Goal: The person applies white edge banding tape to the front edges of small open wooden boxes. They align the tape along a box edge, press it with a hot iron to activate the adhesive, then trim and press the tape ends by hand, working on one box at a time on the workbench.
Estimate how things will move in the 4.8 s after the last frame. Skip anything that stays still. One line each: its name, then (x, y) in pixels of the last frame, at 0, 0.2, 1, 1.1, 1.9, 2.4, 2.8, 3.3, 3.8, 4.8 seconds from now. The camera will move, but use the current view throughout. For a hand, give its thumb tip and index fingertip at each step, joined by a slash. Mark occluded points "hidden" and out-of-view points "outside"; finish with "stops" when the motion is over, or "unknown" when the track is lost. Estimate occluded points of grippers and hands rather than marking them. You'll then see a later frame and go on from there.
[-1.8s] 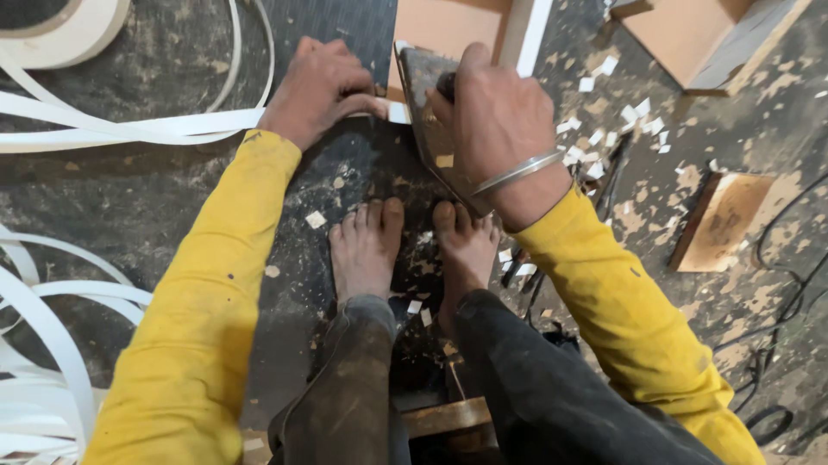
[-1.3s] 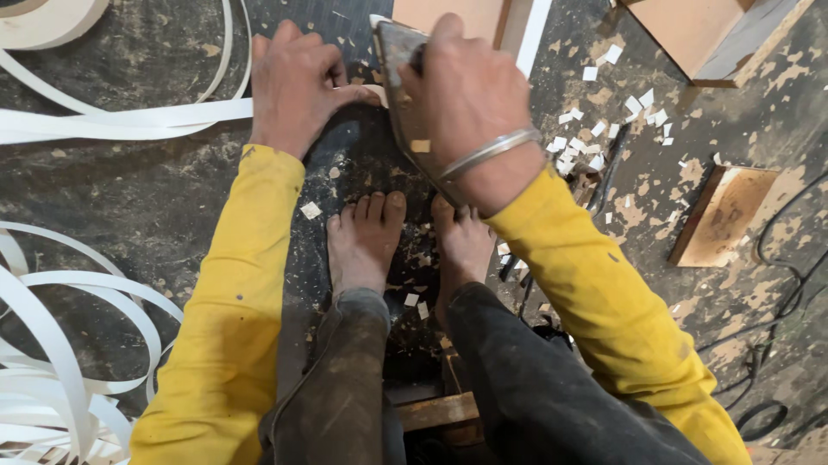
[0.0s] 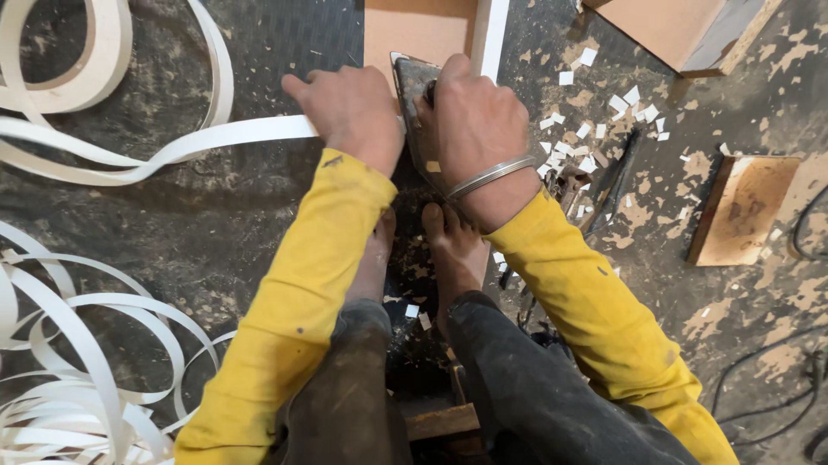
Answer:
electric clothes iron: (424, 119) (425, 122) (412, 124) (405, 123) (380, 127) (383, 128) (382, 127) (382, 127) (381, 124) (376, 123)
long white edge banding tape strip: (239, 132) (231, 131) (212, 144) (199, 148) (180, 144) (187, 158) (177, 131) (183, 139) (172, 164) (87, 122)
left hand: (369, 107)/(366, 108) (354, 108)/(351, 107) (354, 126)/(348, 119) (342, 127)/(334, 119) (340, 117)/(334, 106) (338, 125)/(334, 114) (336, 122)/(327, 115) (334, 117)/(322, 112) (319, 107)/(314, 112) (256, 128)/(253, 133)
right hand: (420, 100)/(461, 90) (419, 98)/(460, 89) (418, 97)/(461, 86) (410, 95)/(452, 84) (392, 81)/(437, 75) (392, 83)/(435, 75) (392, 85)/(434, 77) (393, 83)/(436, 76) (390, 84)/(432, 75) (385, 84)/(424, 74)

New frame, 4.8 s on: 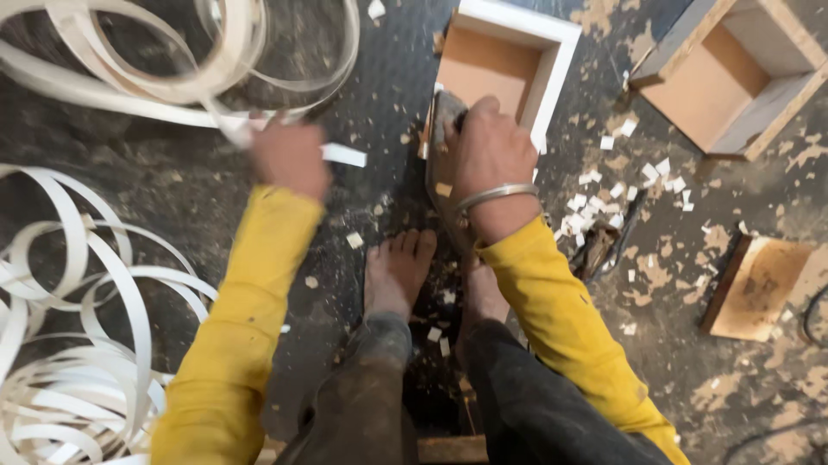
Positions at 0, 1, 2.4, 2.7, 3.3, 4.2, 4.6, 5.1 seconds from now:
electric clothes iron: (446, 158) (794, 326) (822, 302) stops
open wooden box with white-banded edges: (498, 80) (498, 80) (498, 80) (485, 87) (491, 101) (483, 103) stops
long white edge banding tape strip: (194, 118) (243, 125) stops
left hand: (320, 145)/(316, 149) (429, 171)/(430, 159) (440, 152)/(445, 133) (452, 100)/(442, 103) (445, 100)/(435, 119) (443, 101)/(432, 122) (443, 94)/(448, 131) (456, 105)/(462, 140)
right hand: (448, 126)/(484, 124) outside (472, 237)/(468, 216) (474, 130)/(488, 94) (521, 132)/(561, 96) (545, 161)/(531, 161) (533, 189)/(531, 192) (526, 186)/(535, 188)

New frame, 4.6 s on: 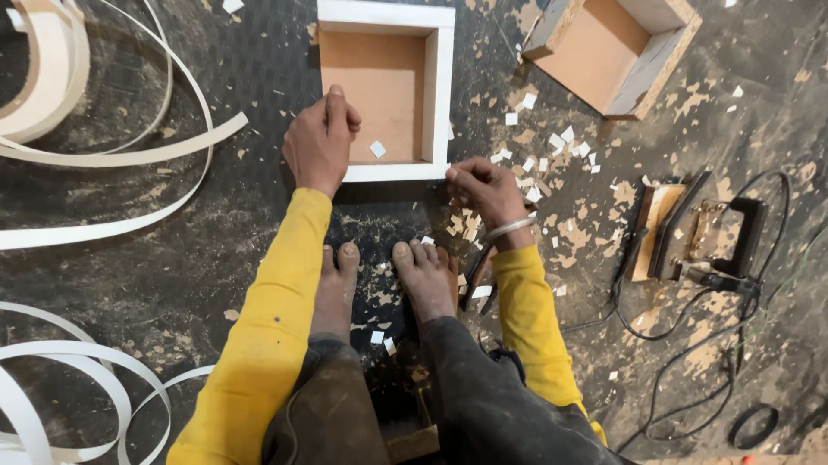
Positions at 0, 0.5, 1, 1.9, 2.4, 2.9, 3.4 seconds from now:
open wooden box with white-banded edges: (384, 93) (383, 93) (383, 96) (377, 84) (375, 91) (367, 93) (407, 54)
left hand: (340, 89)/(355, 125) (356, 99)/(372, 133) (377, 115)/(371, 116) (395, 188)/(371, 130) (374, 187)/(366, 154) (361, 179)/(359, 159) (305, 188)/(326, 139)
right hand: (452, 171)/(451, 174) (446, 169)/(454, 170) (494, 165)/(506, 179) (386, 94)/(415, 44) (400, 82)/(449, 45) (403, 141)/(422, 119) (362, 181)/(344, 128)

